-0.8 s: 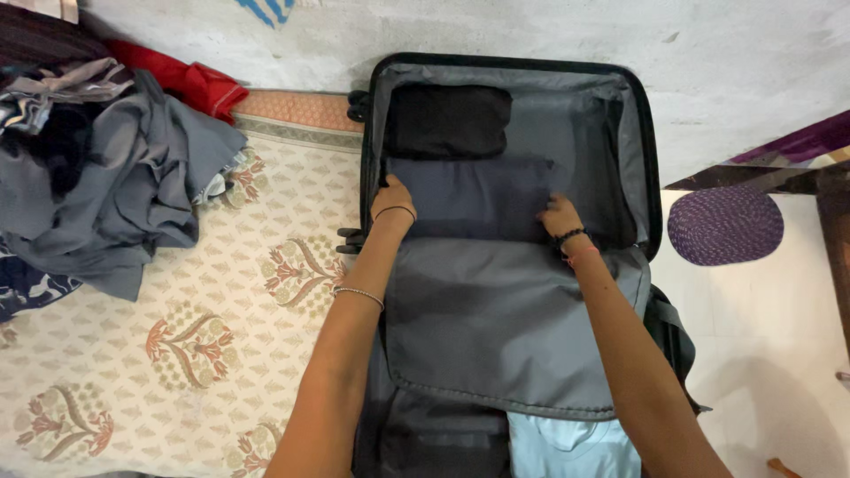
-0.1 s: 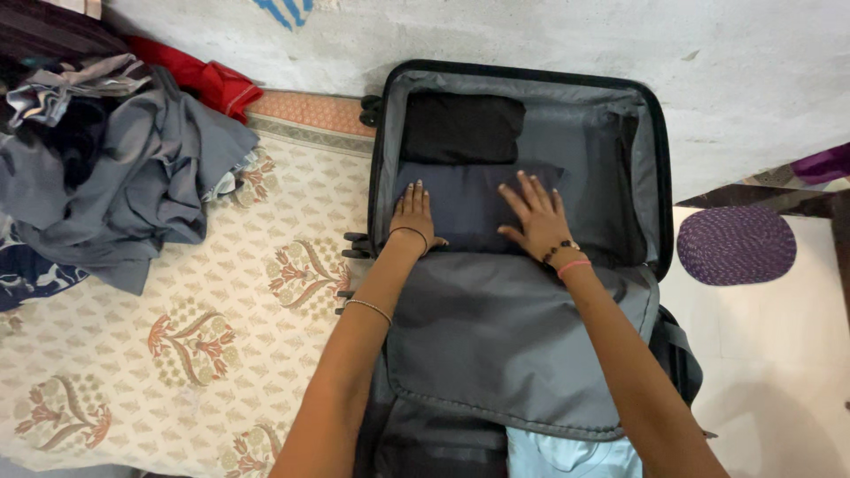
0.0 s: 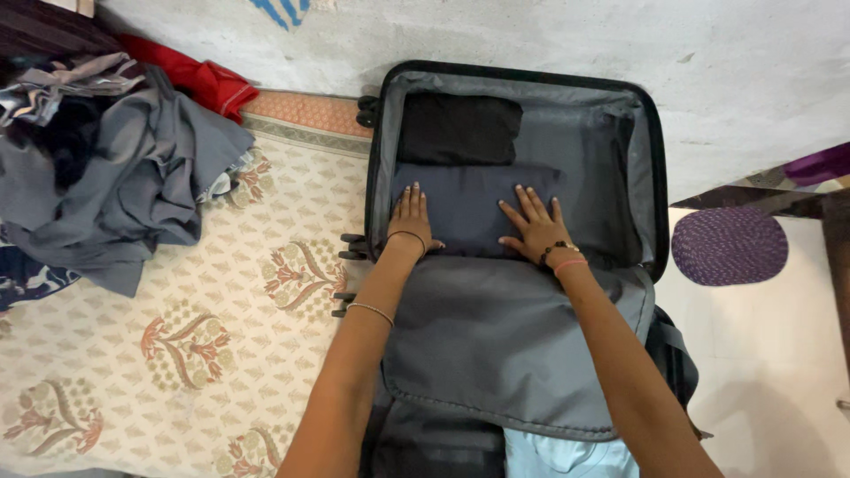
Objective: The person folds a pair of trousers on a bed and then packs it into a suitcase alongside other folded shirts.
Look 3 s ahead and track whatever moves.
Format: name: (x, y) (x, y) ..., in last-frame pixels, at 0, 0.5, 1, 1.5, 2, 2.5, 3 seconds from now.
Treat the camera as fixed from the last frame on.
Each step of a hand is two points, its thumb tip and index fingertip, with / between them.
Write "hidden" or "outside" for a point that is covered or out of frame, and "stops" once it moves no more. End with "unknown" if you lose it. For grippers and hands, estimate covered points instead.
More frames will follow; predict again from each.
left hand: (441, 246)/(420, 190) (452, 244)/(437, 212) (414, 374)/(407, 330) (381, 403)/(383, 360) (226, 428)/(217, 385) (128, 467)/(111, 423) (110, 464)/(93, 424)
right hand: (497, 239)/(499, 199) (493, 233)/(500, 204) (482, 344)/(488, 305) (397, 385)/(400, 347) (240, 417)/(237, 374) (145, 456)/(127, 414) (123, 457)/(106, 417)

